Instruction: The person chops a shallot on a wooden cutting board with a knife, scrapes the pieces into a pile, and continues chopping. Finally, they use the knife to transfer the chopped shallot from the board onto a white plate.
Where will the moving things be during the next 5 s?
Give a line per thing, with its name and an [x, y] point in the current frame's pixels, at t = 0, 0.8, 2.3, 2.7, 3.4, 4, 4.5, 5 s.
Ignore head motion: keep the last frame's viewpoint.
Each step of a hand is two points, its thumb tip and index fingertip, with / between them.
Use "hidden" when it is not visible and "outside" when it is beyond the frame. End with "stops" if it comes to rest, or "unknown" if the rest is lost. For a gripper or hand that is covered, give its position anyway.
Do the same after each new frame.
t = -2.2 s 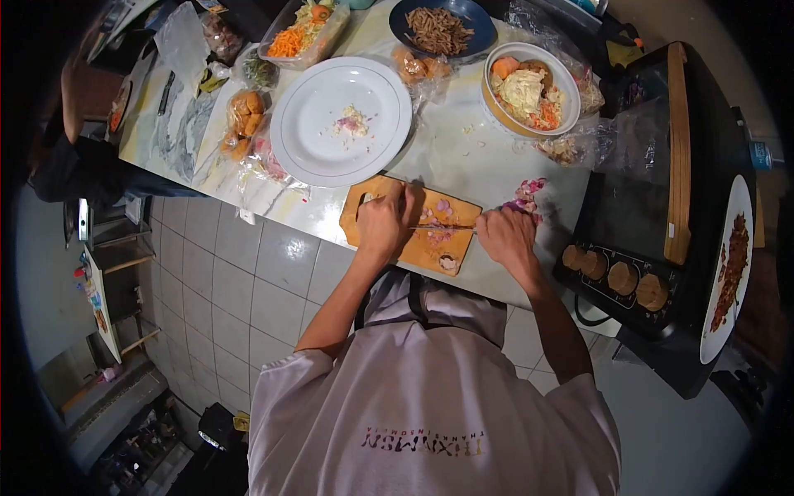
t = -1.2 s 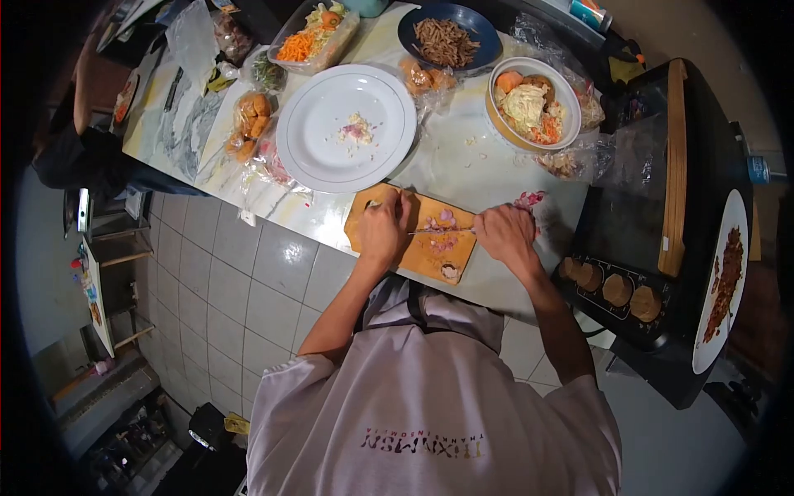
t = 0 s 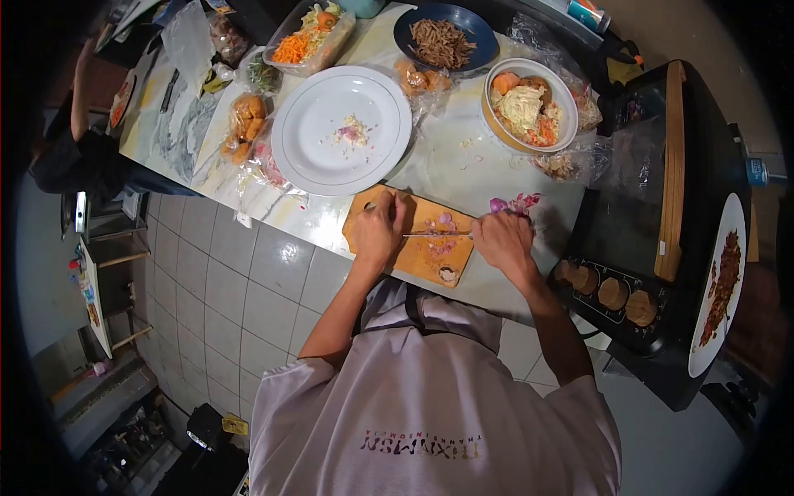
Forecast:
right hand: [476, 215]/[487, 226] [482, 230]/[489, 239] [489, 226]/[499, 241] [487, 219]/[500, 230] [486, 227]/[496, 237] [484, 223]/[494, 234] [486, 218]/[498, 230] [485, 212]/[498, 226]

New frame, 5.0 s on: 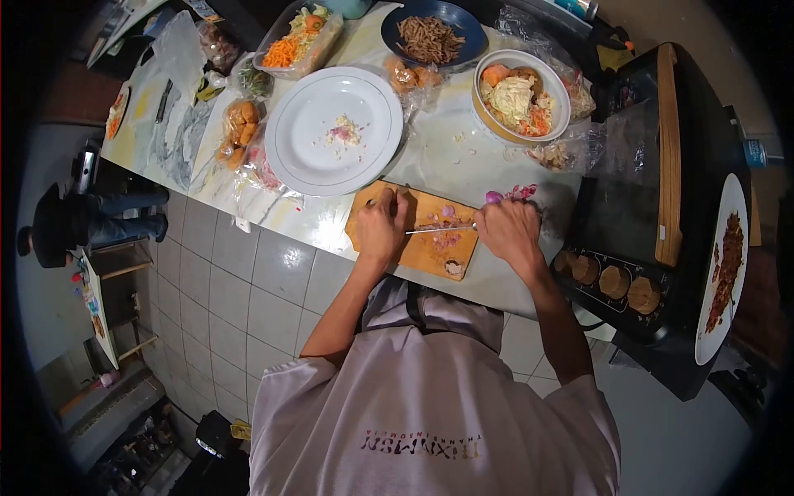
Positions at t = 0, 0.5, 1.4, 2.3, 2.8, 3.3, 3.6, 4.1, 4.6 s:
kitchen knife: [447, 228] [448, 226] [450, 219] [453, 217] [456, 226] [455, 243] [455, 240] [457, 234] [458, 228]
left hand: [403, 192]/[397, 199] [405, 189]/[398, 195] [404, 183]/[398, 191] [406, 180]/[397, 188] [410, 188]/[401, 194] [416, 201]/[407, 207] [420, 201]/[410, 205] [415, 195]/[406, 204] [415, 192]/[406, 199]
right hand: [480, 205]/[494, 219] [483, 202]/[496, 216] [482, 196]/[497, 208] [485, 196]/[496, 206] [489, 208]/[501, 220] [489, 227]/[500, 240] [489, 224]/[499, 234] [491, 215]/[502, 227] [489, 208]/[501, 217]

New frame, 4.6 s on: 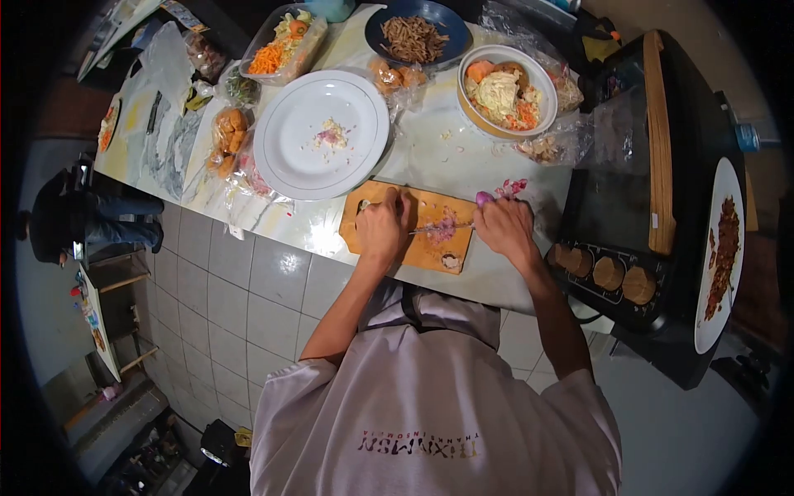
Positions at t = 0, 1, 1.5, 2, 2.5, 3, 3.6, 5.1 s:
kitchen knife: [448, 226] [443, 221] [445, 227] [443, 229] [442, 231] [443, 232] [442, 231] [469, 219]
left hand: [404, 192]/[395, 200] [397, 187]/[388, 198] [402, 187]/[395, 193] [401, 187]/[394, 191] [400, 187]/[393, 195] [403, 188]/[395, 193] [406, 188]/[395, 195] [417, 231]/[420, 200]
right hand: [479, 205]/[491, 213] [473, 196]/[488, 208] [479, 208]/[491, 220] [478, 210]/[489, 223] [478, 210]/[488, 222] [478, 215]/[487, 226] [477, 216]/[485, 229] [474, 263]/[475, 274]

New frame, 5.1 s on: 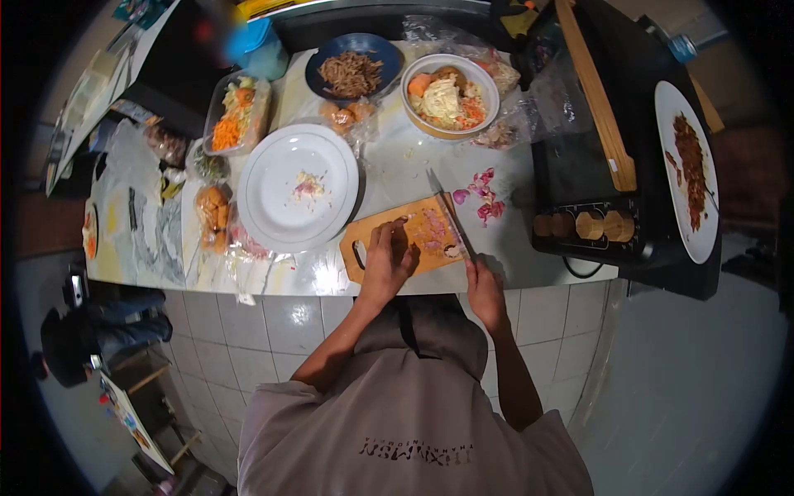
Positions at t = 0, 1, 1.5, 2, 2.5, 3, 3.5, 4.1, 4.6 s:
kitchen knife: [453, 221] [432, 227] [432, 227] [434, 240] [428, 246] stops
chopped shallot: [435, 231] [424, 232] [425, 233] [423, 241] stops
left hand: [410, 247]/[404, 220] [397, 228]/[401, 203] [402, 217]/[404, 198] [427, 186]/[429, 179] [466, 194]/[460, 192] [469, 195]/[465, 194] [469, 193]/[463, 194] [460, 197]/[458, 191] [458, 195]/[456, 192]
right hand: [470, 258]/[474, 267] [438, 269]/[441, 277] [438, 271]/[444, 279] [437, 269]/[442, 283] [425, 272]/[433, 284] [425, 276]/[429, 286] [426, 274]/[433, 285] [413, 269]/[419, 282] [413, 271]/[423, 282]

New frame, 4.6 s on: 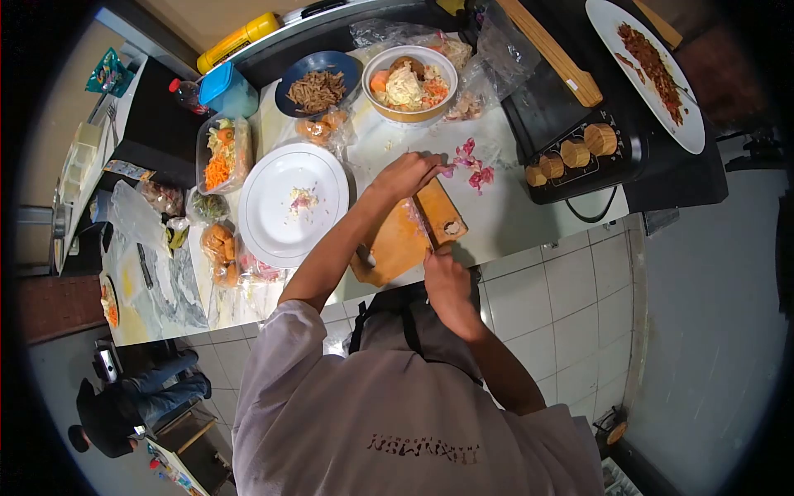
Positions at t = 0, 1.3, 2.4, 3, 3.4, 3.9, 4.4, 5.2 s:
left hand: [444, 168]/[442, 167] [420, 168]/[413, 170] [420, 166]/[412, 170] [423, 166]/[415, 171] [422, 170]/[413, 173] [424, 175]/[414, 176] [417, 172]/[411, 177] [402, 230]/[401, 219]
right hand: [420, 252]/[434, 262] [444, 242]/[460, 239] [444, 238]/[459, 239] [432, 251]/[448, 258] [431, 252]/[448, 258] [426, 258]/[440, 267] [431, 258]/[444, 266] [435, 254]/[447, 264]

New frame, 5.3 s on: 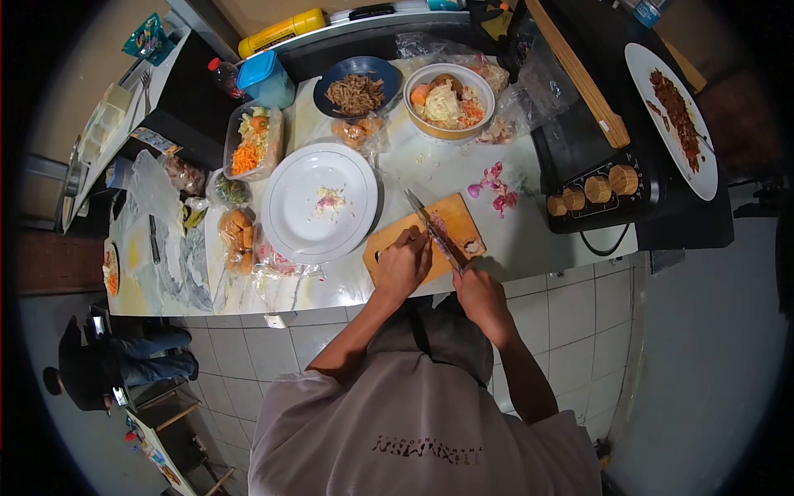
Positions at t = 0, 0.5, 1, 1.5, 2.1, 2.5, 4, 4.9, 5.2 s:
kitchen knife: [438, 236] [436, 233] [442, 248] [446, 247] [449, 245] [452, 241] stops
left hand: [427, 243]/[427, 232] [414, 228]/[413, 224] [446, 193]/[444, 187] [442, 198]/[449, 190] [440, 202]/[450, 194] [439, 200]/[446, 193] [436, 194]/[435, 192] [436, 203]/[436, 197] [434, 202]/[433, 198]
right hand: [455, 269]/[465, 279] [456, 268]/[464, 281] [454, 273]/[467, 280] [459, 269]/[473, 275] [464, 267]/[478, 269] [467, 265]/[484, 261] [477, 248]/[492, 246] stops

